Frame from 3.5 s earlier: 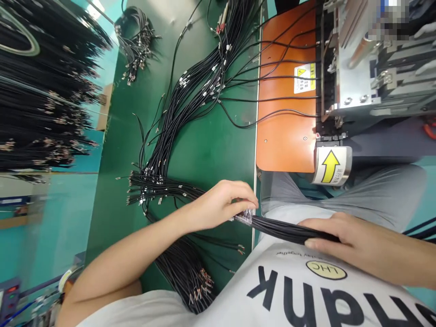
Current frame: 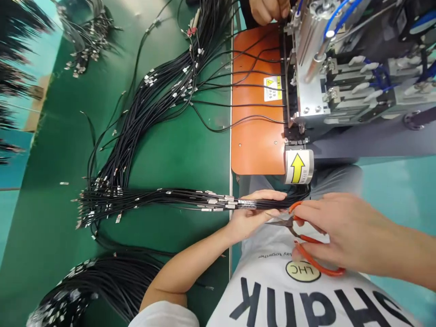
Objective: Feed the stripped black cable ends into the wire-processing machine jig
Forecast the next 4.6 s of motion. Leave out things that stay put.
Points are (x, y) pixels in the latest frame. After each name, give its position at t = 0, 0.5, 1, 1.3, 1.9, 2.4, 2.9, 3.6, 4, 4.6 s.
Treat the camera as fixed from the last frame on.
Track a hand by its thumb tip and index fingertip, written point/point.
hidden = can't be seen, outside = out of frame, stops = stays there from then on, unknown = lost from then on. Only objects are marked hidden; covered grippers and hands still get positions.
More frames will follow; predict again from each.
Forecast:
bundle of black cables with white labels: (237, 203) (238, 207) (239, 208) (240, 210) (241, 211) (242, 214) stops
red-handled scissors: (301, 233) (288, 225) (287, 221) (287, 218) (288, 219) (287, 220) (286, 221) (284, 222) stops
left hand: (282, 216)/(284, 199) (279, 219)/(284, 202) (278, 215)/(285, 196) (277, 215)/(285, 196) (278, 218)/(287, 200) (279, 221)/(289, 204) (282, 222)/(291, 205) (283, 222)/(292, 208) (284, 222)/(294, 207) (284, 226)/(293, 207)
right hand: (297, 240)/(306, 231) (289, 231)/(302, 224) (290, 229)/(306, 229) (289, 228)/(303, 227) (290, 228)/(306, 228) (292, 227)/(308, 231) (290, 230)/(307, 232) (281, 234)/(303, 233) stops

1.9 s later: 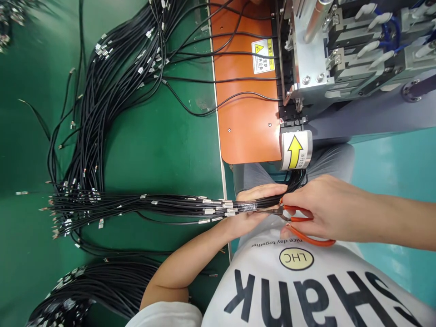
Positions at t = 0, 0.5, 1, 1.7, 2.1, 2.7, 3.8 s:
red-handled scissors: (292, 219) (290, 219) (289, 220) (288, 222) (286, 222) (287, 226) (288, 228)
left hand: (277, 211)/(287, 191) (279, 215)/(289, 195) (282, 216)/(290, 196) (283, 216)/(291, 199) (284, 216)/(294, 198) (284, 220)/(292, 198) (284, 219)/(289, 199)
right hand: (290, 220)/(307, 220) (292, 219)/(310, 222) (291, 222)/(308, 224) (281, 227)/(304, 225) (280, 227)/(302, 225) (280, 231)/(301, 224) (279, 234)/(304, 228)

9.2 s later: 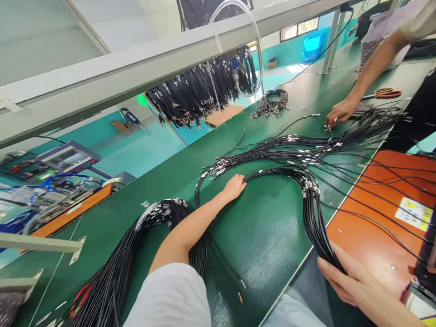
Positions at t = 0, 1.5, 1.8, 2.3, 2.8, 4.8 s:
bundle of black cables with white labels: (307, 183) (280, 176) (282, 175) (276, 174) (282, 176) (282, 176)
few loose black cables: (221, 254) (221, 254) (221, 254) (222, 250) (223, 245) hidden
single black cable: hidden (170, 176) (183, 170) (183, 170) (183, 170) hidden
left hand: (246, 184)/(243, 179) (202, 168)/(197, 162) (282, 192)/(292, 186) (295, 189)/(294, 184) (218, 239)/(223, 236) unknown
right hand: (319, 259)/(312, 247) (282, 219)/(281, 215) (293, 220)/(288, 213) (399, 286)/(389, 257) (359, 300)/(356, 261) unknown

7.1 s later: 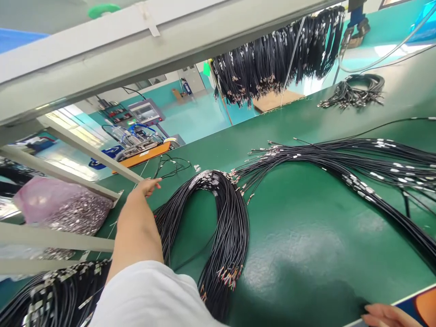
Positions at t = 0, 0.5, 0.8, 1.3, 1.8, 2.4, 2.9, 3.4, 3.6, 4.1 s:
bundle of black cables with white labels: (360, 187) (360, 187) (360, 187) (364, 186) (378, 195) (398, 202) stops

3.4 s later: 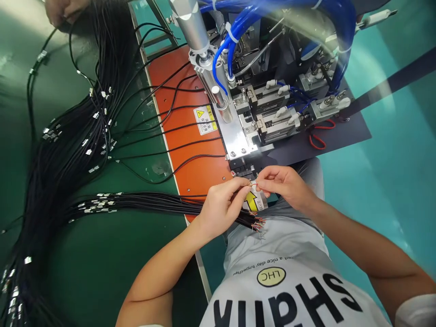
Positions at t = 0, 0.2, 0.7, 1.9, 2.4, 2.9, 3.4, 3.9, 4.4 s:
left hand: (250, 191)/(252, 191) (247, 193)/(252, 190) (244, 193)/(249, 193) (241, 192)/(244, 183) (240, 187)/(238, 187) (235, 182)/(233, 184) (243, 185)/(241, 187) (245, 187)/(241, 189) (245, 188)/(244, 190)
right hand: (258, 184)/(259, 187) (255, 188)/(257, 190) (254, 190)/(256, 188) (245, 192)/(248, 191) (243, 190)/(244, 193) (239, 188)/(238, 193) (251, 185)/(252, 185) (247, 185)/(248, 186) (252, 184)/(252, 186)

